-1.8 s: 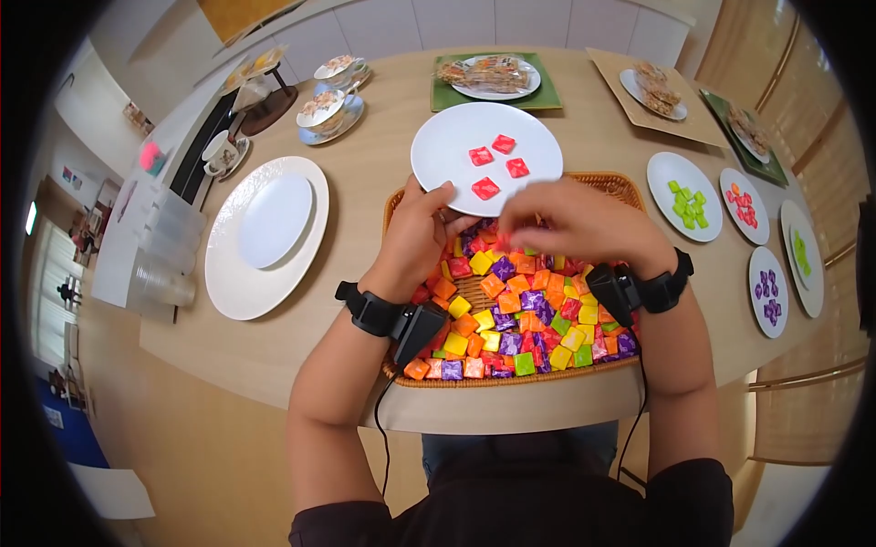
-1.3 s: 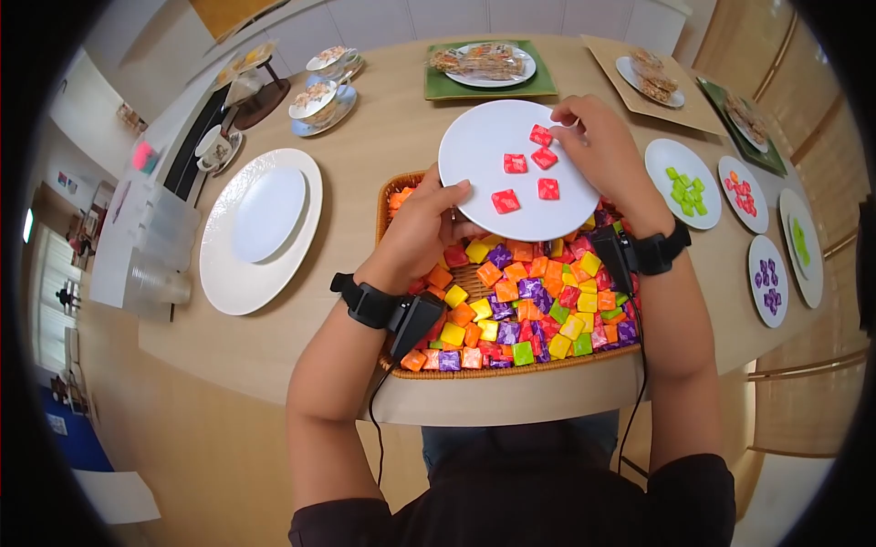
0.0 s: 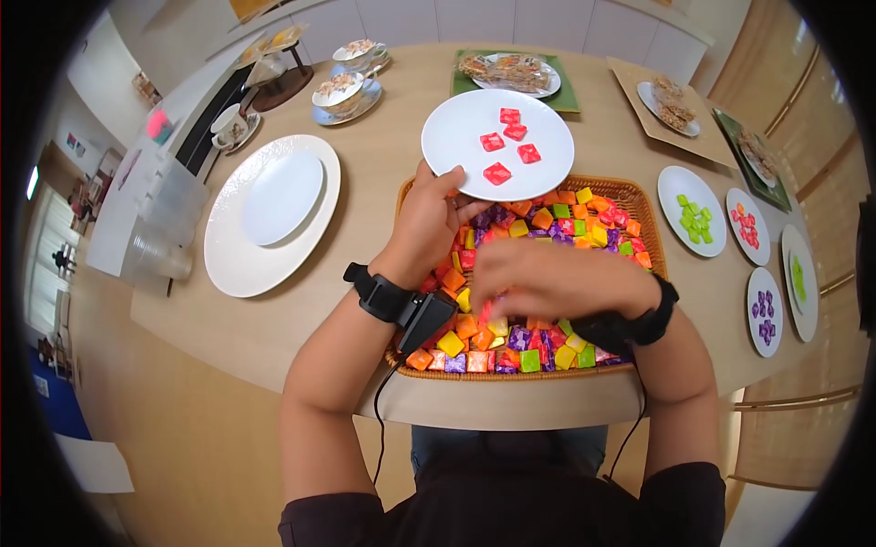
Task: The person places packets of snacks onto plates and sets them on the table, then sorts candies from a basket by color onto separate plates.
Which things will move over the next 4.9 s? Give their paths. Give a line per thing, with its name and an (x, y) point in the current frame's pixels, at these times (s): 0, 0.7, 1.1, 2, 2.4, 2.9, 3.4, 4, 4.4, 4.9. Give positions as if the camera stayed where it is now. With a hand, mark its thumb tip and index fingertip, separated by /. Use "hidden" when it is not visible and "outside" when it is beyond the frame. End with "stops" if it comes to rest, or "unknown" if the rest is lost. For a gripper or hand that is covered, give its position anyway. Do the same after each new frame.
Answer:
white plate for red candies: (497, 145) (520, 157) (488, 141) (491, 144) (540, 186) (488, 139) (487, 140) (550, 195) (553, 204) (531, 158)
red wrapped candy: (511, 116) (550, 137) (511, 119) (514, 121) (513, 119) (511, 116) (510, 115) (566, 178) (568, 185) (541, 138)
red wrapped candy: (486, 312) (549, 154) (515, 131) (518, 135) (517, 133) (516, 130) (514, 129) hidden hidden hidden
red wrapped candy: hidden hidden hidden (486, 238) (537, 183) (464, 152) (462, 151) (520, 191) (527, 199) (496, 163)
red wrapped candy: hidden hidden hidden hidden hidden hidden hidden (566, 164) (549, 175) (520, 136)
left hand: (459, 169)/(456, 150) (478, 176)/(482, 154) (453, 167)/(452, 148) (458, 167)/(458, 148) (500, 193)/(506, 176) (457, 168)/(453, 146) (456, 168)/(454, 147) (503, 198)/(508, 176) (507, 206)/(513, 180) (487, 169)/(494, 148)
right hand: (496, 324)/(489, 315) (560, 212)/(559, 195) (578, 263)/(566, 238) (520, 264)/(508, 253) (549, 185)/(548, 172) (574, 219)/(578, 215) (567, 256)/(564, 243) (583, 168)/(583, 159) (583, 169)/(575, 145) (581, 149)/(575, 143)

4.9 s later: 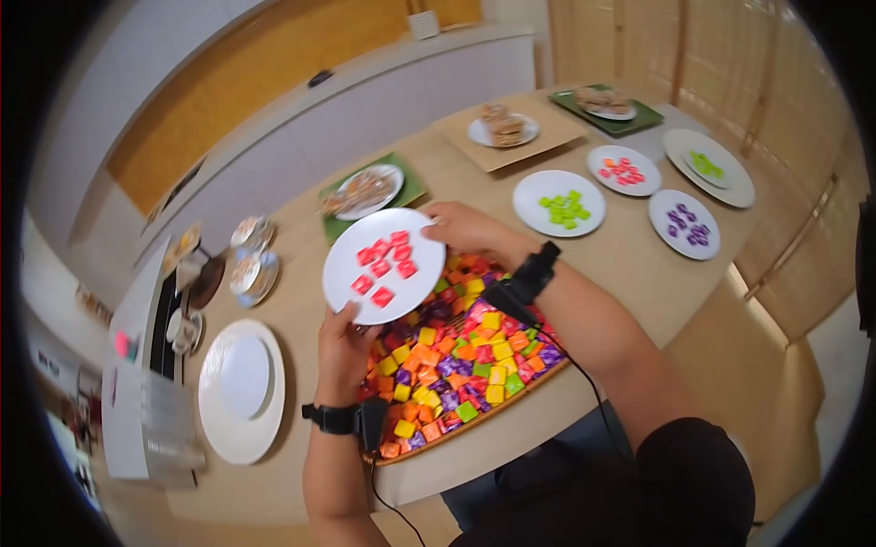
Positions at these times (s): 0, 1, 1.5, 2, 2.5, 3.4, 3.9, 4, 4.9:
white plate for red candies: (385, 265) (626, 274) (622, 270) stops
white plate for yellow candies: (245, 376) (245, 376) (245, 376) (245, 376) (248, 374) (238, 374) (216, 308) (251, 274) (352, 263)
red wrapped candy: (382, 248) (620, 260) (616, 256) hidden hidden hidden hidden hidden hidden
red wrapped candy: (363, 284) (618, 291) stops
red wrapped candy: (367, 256) (609, 268) (607, 266) hidden hidden hidden hidden hidden hidden
yellow wrapped candy: hidden hidden hidden hidden hidden (377, 348) (388, 296) (369, 248) (351, 259)
left hand: (349, 298)/(352, 277) (356, 307)/(360, 290) (352, 307)/(354, 287) (240, 316)/(239, 301) (242, 402)/(228, 414) (216, 402)/(218, 400) (195, 355)/(191, 351) (220, 329)/(219, 321) (331, 310)/(333, 292)
right hand: (420, 233)/(417, 228) (649, 243)/(645, 242) (641, 243)/(646, 239) (500, 267)/(496, 248) (396, 346)/(385, 332) (417, 361)/(405, 351) (400, 303)/(398, 294) (378, 257)/(378, 250) (455, 262)/(454, 260)

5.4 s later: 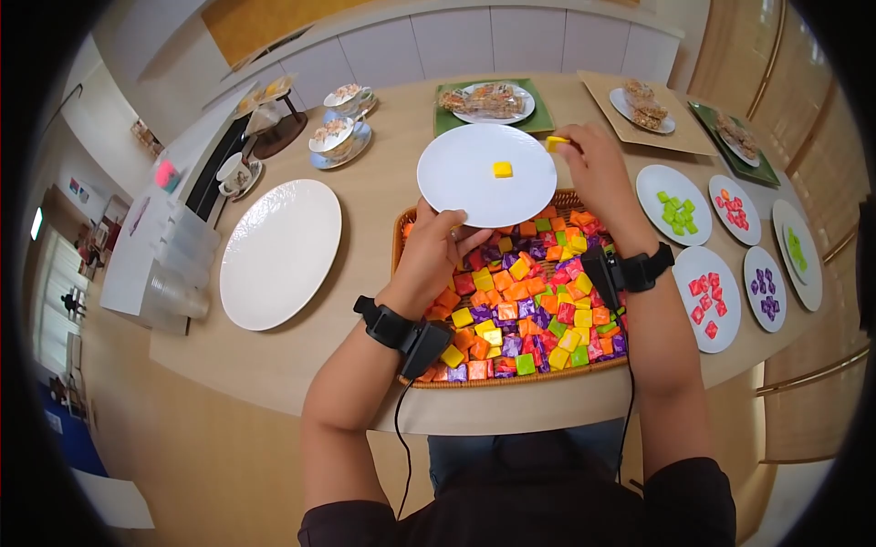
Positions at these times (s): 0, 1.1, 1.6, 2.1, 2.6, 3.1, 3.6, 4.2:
white plate for yellow candies: (486, 175) (446, 164) (461, 170) (448, 166) (438, 164) (446, 165) (470, 171) (434, 162)
yellow wrapped candy: (502, 170) (460, 153) (478, 163) (461, 158) (451, 154) (459, 156) (485, 164) (442, 154)
yellow wrapped candy: (556, 142) (482, 169) (497, 180) (482, 171) (471, 165) (479, 169) (502, 183) (464, 165)
yellow wrapped candy: hidden (505, 250) (507, 202) (456, 180) (433, 163) (440, 164) (464, 168) (428, 164)
yellow wrapped candy: hidden hidden hidden hidden hidden (476, 215) (523, 171) (466, 143)
left hand: (463, 214)/(455, 182) (434, 205)/(426, 181) (447, 211)/(438, 181) (436, 205)/(425, 182) (430, 204)/(420, 184) (435, 206)/(425, 181) (451, 211)/(440, 182) (425, 204)/(413, 181)
right hand: (563, 150)/(559, 148) (525, 274)/(522, 255) (515, 203)/(517, 197) (531, 182)/(532, 178) (513, 235)/(504, 214) (506, 247)/(498, 228) (533, 171)/(535, 170) (513, 246)/(507, 236)

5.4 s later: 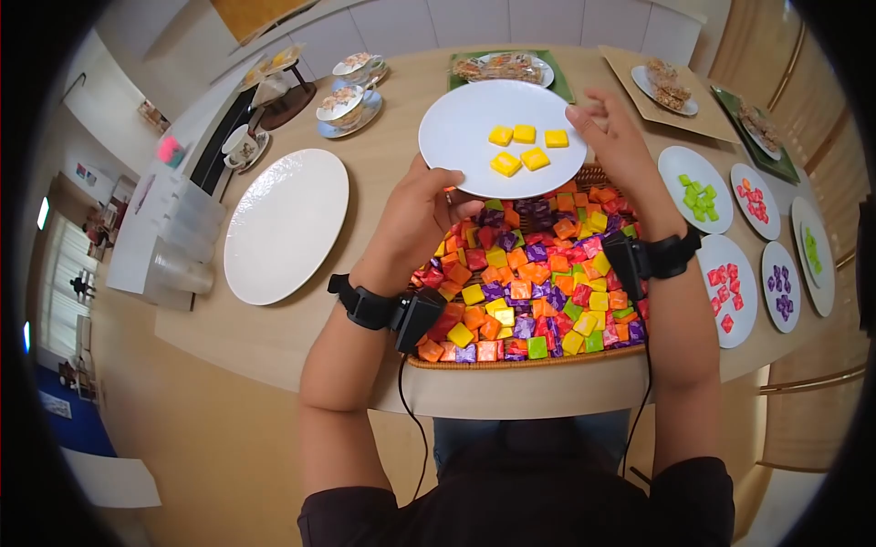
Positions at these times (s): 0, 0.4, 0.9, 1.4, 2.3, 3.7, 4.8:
white plate for yellow candies: (502, 138) (521, 122) (518, 133) (489, 184) (508, 149) (503, 162) (489, 198)
yellow wrapped candy: (524, 134) (545, 119) (540, 128) (506, 173) (531, 142) (527, 151) (505, 186)
yellow wrapped candy: (535, 159) (553, 146) (547, 156) (525, 201) (544, 171) (546, 180) (528, 212)
yellow wrapped candy: (501, 135) (521, 118) (515, 130) (484, 183) (506, 147) (503, 159) (484, 198)
yellow wrapped candy: (556, 138) (578, 130) (571, 136) (535, 173) (555, 151) (552, 159) (531, 188)
yellow wrapped candy: (506, 164) (522, 146) (516, 159) (498, 215) (515, 179) (519, 192) (503, 228)
yellow wrapped candy: hidden hidden hidden (444, 192) (482, 158) (480, 172) (465, 216)
yellow wrapped candy: hidden hidden hidden hidden hidden (460, 138) (445, 187)
left hand: (457, 172)/(460, 143) (435, 228)/(424, 219) (423, 265)/(436, 225) (431, 187)/(440, 162) (414, 247)/(424, 232) (393, 166)/(390, 160) (435, 188)/(434, 157)
right hand: (577, 108)/(594, 87) (591, 105)/(570, 102) (581, 107)/(560, 105) (534, 139)/(517, 143) (568, 112)/(547, 112) (556, 123)/(534, 123) (532, 145)/(514, 147)

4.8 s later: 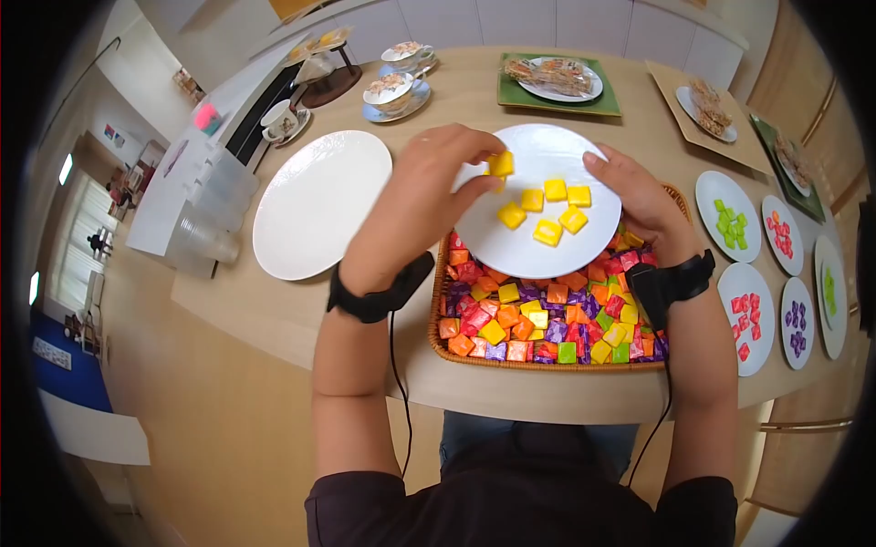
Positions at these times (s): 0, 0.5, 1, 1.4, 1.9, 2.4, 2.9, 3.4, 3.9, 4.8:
white plate for yellow candies: (537, 200) (569, 160) (565, 161) (520, 236) (531, 226) (424, 147) (325, 185) (317, 197) stops
yellow wrapped candy: (554, 190) (591, 154) (589, 155) (537, 224) (548, 217) (444, 135) hidden hidden hidden hidden
yellow wrapped candy: (574, 219) (603, 183) (600, 185) (561, 252) (574, 246) (462, 161) hidden hidden hidden hidden
yellow wrapped candy: (532, 200) (568, 158) (565, 159) (515, 239) (528, 232) (435, 153) hidden hidden hidden hidden
yellow wrapped candy: (579, 196) (613, 165) (610, 166) (563, 225) (574, 218) (472, 142) hidden hidden hidden hidden
yellow wrapped candy: (547, 231) (579, 188) (574, 190) (540, 270) (555, 263) (427, 171) hidden hidden hidden hidden
yellow wrapped candy: (512, 215) (546, 166) (543, 168) (498, 261) (511, 252) (412, 153) hidden hidden hidden hidden
yellow wrapped candy: (495, 183) (532, 134) (530, 134) (471, 229) (480, 221) (391, 166) hidden hidden hidden hidden
yellow wrapped candy: (501, 164) (557, 138) (555, 138) (496, 222) (506, 216) hidden hidden hidden hidden hidden
yellow wrapped candy: hidden hidden (470, 211) (514, 194) (514, 198) (422, 138) hidden hidden hidden hidden
left hand: (492, 183)/(495, 152) (474, 187)/(470, 181) (459, 204)/(461, 196) (495, 198)/(502, 182) (473, 189)/(476, 166) (367, 144)/(363, 130) (291, 198)/(280, 194) (279, 219)/(277, 214) (284, 205)/(273, 216) (518, 273)/(537, 234)
right hand: (586, 153)/(566, 153) (624, 131)/(601, 128) (623, 130)/(603, 126) (563, 178)/(542, 178) (571, 174)/(547, 176) (593, 147)/(572, 158) (577, 173)/(563, 177) (580, 172)/(568, 175) (598, 161)/(581, 162) (645, 267)/(644, 237)

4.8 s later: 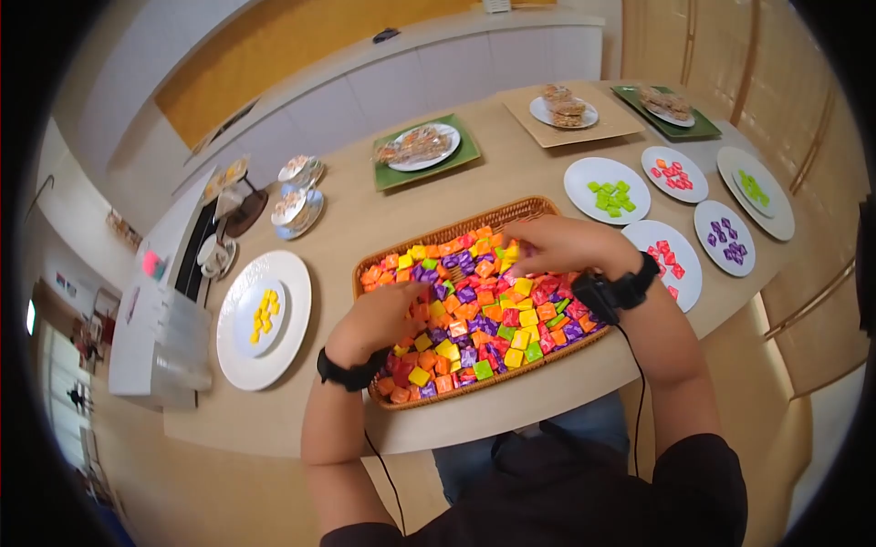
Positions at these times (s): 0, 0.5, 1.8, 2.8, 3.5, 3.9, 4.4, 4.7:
handful of red candies: hidden (512, 262) (419, 264) (420, 270) (424, 271) (426, 268) (394, 260) (430, 272)
left hand: (420, 323)/(425, 287) (405, 227)/(422, 209) (410, 255)/(431, 246) (413, 250)/(428, 248) (415, 255)/(432, 248) (413, 249)/(434, 248) (377, 241)/(399, 226) (417, 247)/(442, 249)
right hand: (514, 275)/(508, 252) (518, 271)/(508, 255) (458, 218)/(450, 215) (497, 218)/(499, 210) (486, 223)/(469, 209) (473, 221)/(456, 207) (496, 246)/(492, 235) (455, 246)/(455, 234)

